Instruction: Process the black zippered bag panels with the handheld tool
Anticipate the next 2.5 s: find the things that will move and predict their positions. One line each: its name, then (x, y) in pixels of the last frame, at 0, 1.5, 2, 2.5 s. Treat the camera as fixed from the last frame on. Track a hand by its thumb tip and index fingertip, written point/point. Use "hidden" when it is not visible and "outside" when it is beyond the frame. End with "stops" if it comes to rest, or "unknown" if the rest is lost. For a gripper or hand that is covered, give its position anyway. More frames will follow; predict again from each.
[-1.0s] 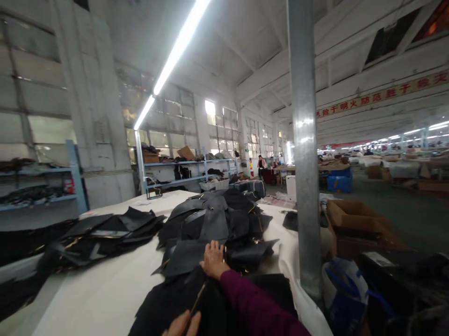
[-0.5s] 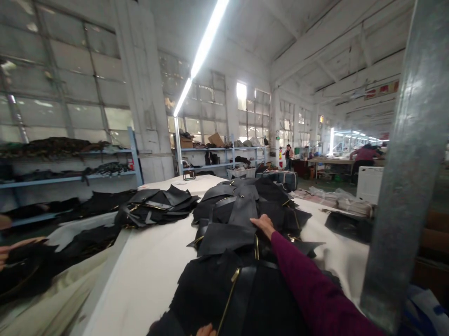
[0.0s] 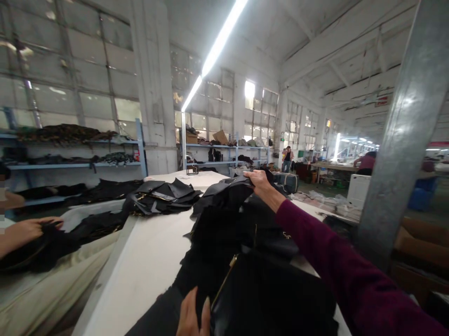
right hand: (241, 175)/(243, 176) (256, 178)/(259, 178) (257, 174)/(260, 174) (253, 174)/(254, 174)

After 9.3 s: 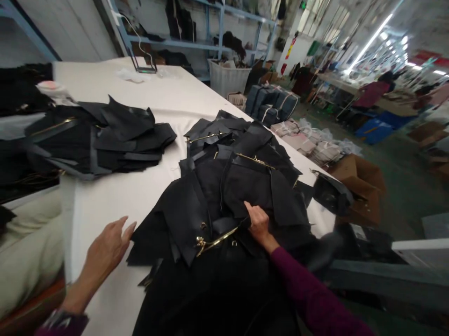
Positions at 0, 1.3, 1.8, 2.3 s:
black bag panel with gold zipper: (214, 299) hidden hidden (218, 219)
stack of black zippered bag panels: (232, 196) (256, 203) (281, 200) (281, 200)
right hand: (243, 214)/(244, 205) (245, 215)/(246, 206) (246, 215)/(245, 207) (264, 237)/(261, 230)

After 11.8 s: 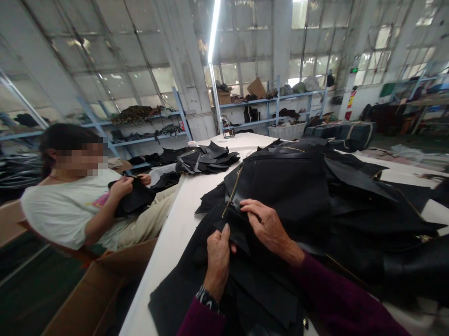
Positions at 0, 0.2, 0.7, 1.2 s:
black bag panel with gold zipper: (277, 201) (278, 200) (277, 200) (270, 190)
left hand: (231, 220)/(232, 244) (229, 221)/(231, 245) (226, 222)/(228, 241) (215, 222)/(230, 235)
right hand: (251, 212)/(239, 212) (256, 219)/(243, 221) (233, 248)/(231, 217) (263, 224)/(256, 223)

